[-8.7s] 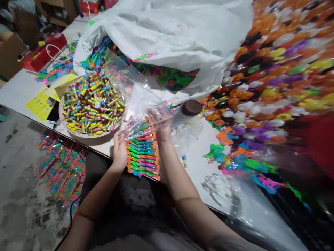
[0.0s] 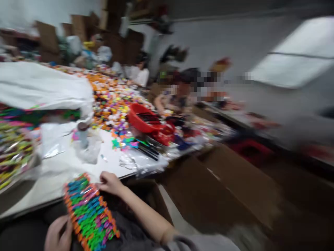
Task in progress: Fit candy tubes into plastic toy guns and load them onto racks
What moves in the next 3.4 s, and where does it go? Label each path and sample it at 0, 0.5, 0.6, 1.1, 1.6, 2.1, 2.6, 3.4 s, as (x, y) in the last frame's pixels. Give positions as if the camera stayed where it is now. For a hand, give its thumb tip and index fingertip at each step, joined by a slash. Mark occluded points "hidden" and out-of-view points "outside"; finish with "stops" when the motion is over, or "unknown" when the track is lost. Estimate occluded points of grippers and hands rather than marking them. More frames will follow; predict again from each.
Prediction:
orange rack of colorful toy guns: (90, 213) (99, 242) (95, 240) (86, 244) outside outside outside outside
clear plastic packaging bag: (81, 183) (76, 212) (69, 209) (52, 220) (33, 227) outside outside outside
left hand: (70, 222)/(73, 217) outside outside outside outside outside outside outside
right hand: (95, 188)/(102, 184) (107, 207)/(112, 205) (106, 211)/(113, 209) (100, 216)/(107, 215) (84, 228)/(94, 223) (97, 245)/(106, 238) outside/(95, 247) outside

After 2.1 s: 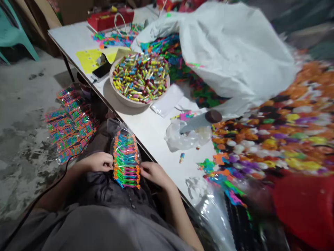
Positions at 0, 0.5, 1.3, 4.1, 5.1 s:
orange rack of colorful toy guns: (126, 159) (121, 156) (96, 136) (114, 142) (105, 126)
clear plastic packaging bag: (126, 148) (119, 149) (96, 135) (112, 143) (102, 126)
left hand: (112, 167)/(109, 170) (109, 157)/(103, 158) (79, 139)/(74, 140) (95, 152)/(92, 161) (79, 119)/(73, 134)
right hand: (140, 169)/(146, 175) (138, 162)/(147, 169) (100, 78)/(102, 74) unknown

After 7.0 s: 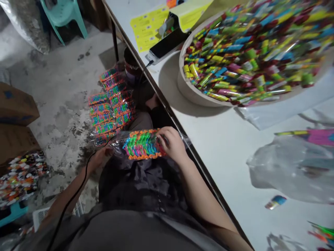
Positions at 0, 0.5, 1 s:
orange rack of colorful toy guns: (145, 144) (135, 149) hidden
clear plastic packaging bag: (142, 144) (135, 149) hidden
left hand: (105, 148)/(113, 148) (110, 104)/(114, 102) (126, 143)/(129, 135)
right hand: (157, 136)/(155, 137) (128, 145)/(126, 145) unknown

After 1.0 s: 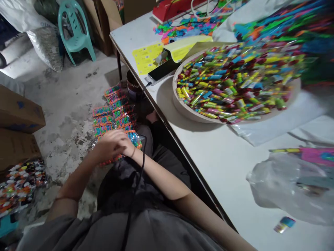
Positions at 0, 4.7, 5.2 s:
small candy tube with blue label: (284, 224) (284, 224) (308, 217)

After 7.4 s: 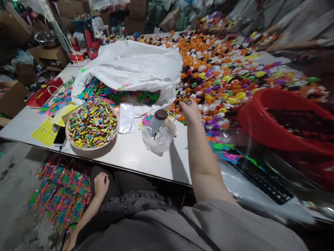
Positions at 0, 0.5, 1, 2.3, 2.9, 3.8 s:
small candy tube with blue label: (187, 102) hidden hidden (133, 190) (134, 196) (130, 206)
green plastic toy gun: hidden hidden hidden (122, 196) (125, 192) (114, 203)
blue and green toy guns: hidden hidden hidden (117, 191) (109, 204) (112, 206)
left hand: (107, 178)/(108, 177) (108, 176)/(110, 176) (110, 175)/(110, 174) (121, 196)/(121, 193) (114, 207)/(112, 202) (115, 210)/(117, 204)

